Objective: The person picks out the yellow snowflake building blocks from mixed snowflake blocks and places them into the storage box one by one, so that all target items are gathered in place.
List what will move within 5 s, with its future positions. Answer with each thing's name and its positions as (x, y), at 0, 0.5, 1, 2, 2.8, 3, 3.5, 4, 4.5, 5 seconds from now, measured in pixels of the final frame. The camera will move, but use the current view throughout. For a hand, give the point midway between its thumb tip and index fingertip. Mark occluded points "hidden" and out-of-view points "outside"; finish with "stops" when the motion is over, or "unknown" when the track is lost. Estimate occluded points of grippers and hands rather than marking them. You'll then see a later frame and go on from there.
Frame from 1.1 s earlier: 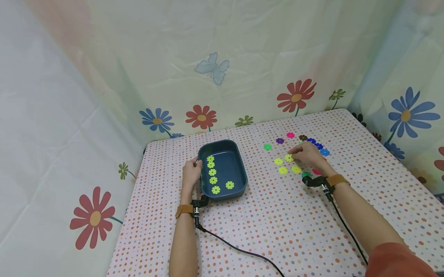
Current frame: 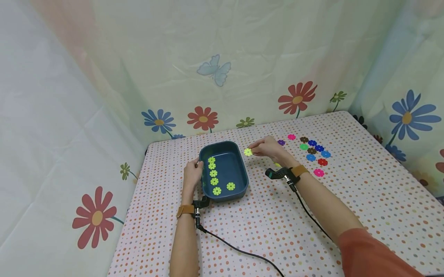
yellow snowflake block: (248, 152) (229, 159) (223, 166) (228, 175) stops
right hand: (259, 149) (240, 155) (234, 163) (237, 167) (236, 169) (236, 169) (239, 162) (255, 151) (285, 150) (303, 156)

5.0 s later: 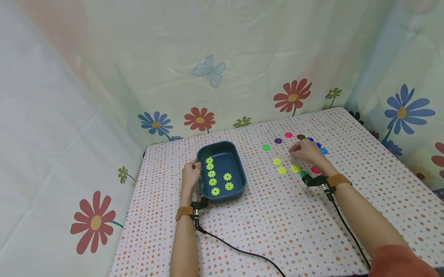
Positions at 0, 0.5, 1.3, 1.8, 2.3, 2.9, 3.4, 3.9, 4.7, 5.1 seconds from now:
yellow snowflake block: (295, 168) (295, 168) (295, 168) (294, 167) (297, 166) (275, 153) (244, 153) (226, 158) (224, 166) (225, 169)
right hand: (300, 153) (305, 163) (304, 169) (305, 166) (308, 162) (287, 150) (257, 150) (238, 155) (235, 159) (232, 160)

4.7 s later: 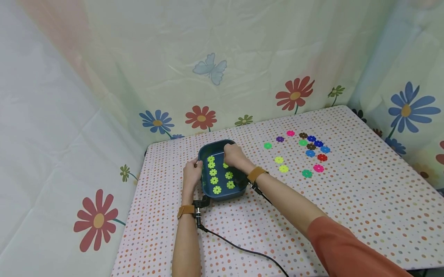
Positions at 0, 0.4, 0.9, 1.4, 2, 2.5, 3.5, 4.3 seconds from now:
right hand: (237, 158) (234, 158) (233, 159) (235, 158) (243, 150) (262, 149) (288, 157) (288, 158)

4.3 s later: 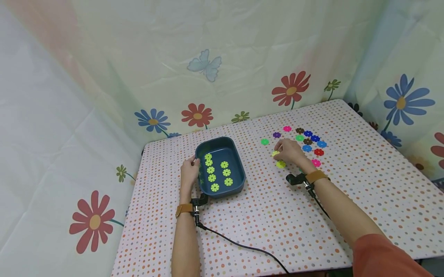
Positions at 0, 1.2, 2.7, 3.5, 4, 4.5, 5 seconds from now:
yellow snowflake block: (275, 155) (266, 145) (219, 154) hidden hidden (222, 157) (222, 157)
right hand: (285, 154) (278, 142) (231, 148) (229, 150) (228, 150) (233, 149) (246, 142)

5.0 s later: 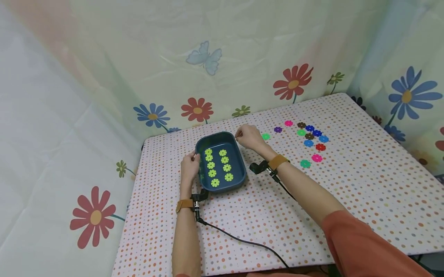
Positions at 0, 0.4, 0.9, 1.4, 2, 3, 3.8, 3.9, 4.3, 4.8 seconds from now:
yellow snowflake block: (282, 160) (282, 160) (282, 160) (282, 160) (282, 159) (283, 159) (257, 141) (248, 140) (223, 141) hidden
right hand: (247, 137) (267, 140) (287, 147) (293, 157) (294, 160) (294, 157) (270, 138) (261, 137) (236, 139) (227, 141)

